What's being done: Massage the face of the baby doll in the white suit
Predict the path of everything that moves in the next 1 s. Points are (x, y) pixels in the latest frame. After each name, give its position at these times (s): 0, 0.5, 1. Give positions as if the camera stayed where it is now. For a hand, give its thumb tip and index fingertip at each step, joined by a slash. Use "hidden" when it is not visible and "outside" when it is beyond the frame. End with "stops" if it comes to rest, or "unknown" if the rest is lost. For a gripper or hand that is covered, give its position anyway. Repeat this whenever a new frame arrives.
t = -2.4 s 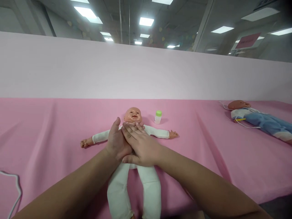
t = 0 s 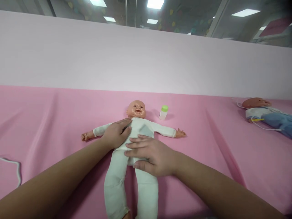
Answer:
baby doll in white suit: (136, 139) (135, 140) (131, 143)
left hand: (131, 127)/(133, 120) (131, 129)/(133, 121) (144, 155)/(151, 143)
right hand: (134, 166)/(123, 153) (150, 128)/(150, 126) (150, 130)/(149, 128)

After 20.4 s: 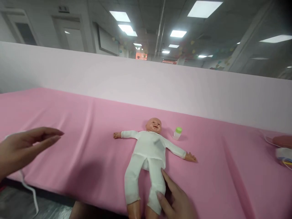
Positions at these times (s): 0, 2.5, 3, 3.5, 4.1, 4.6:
baby doll in white suit: (151, 149) (151, 149) (150, 141) (151, 134) stops
left hand: (65, 137)/(66, 137) (99, 141)/(99, 134) (140, 160)/(144, 142) (142, 153)/(142, 138) (140, 165)/(139, 169) (141, 149)/(143, 152)
right hand: (160, 192)/(161, 171) (159, 188)/(162, 171) (157, 160)/(160, 146) (160, 152)/(161, 142) (154, 178)/(158, 183) (154, 162)/(152, 161)

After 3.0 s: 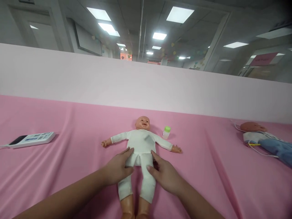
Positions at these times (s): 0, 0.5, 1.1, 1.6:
baby doll in white suit: (141, 145) (141, 138) stops
left hand: (131, 168)/(134, 148) (133, 159)/(132, 143) (132, 175)/(130, 180) (131, 157)/(134, 159)
right hand: (149, 165)/(151, 149) (152, 156)/(152, 145) (146, 188)/(152, 192) (146, 168)/(143, 168)

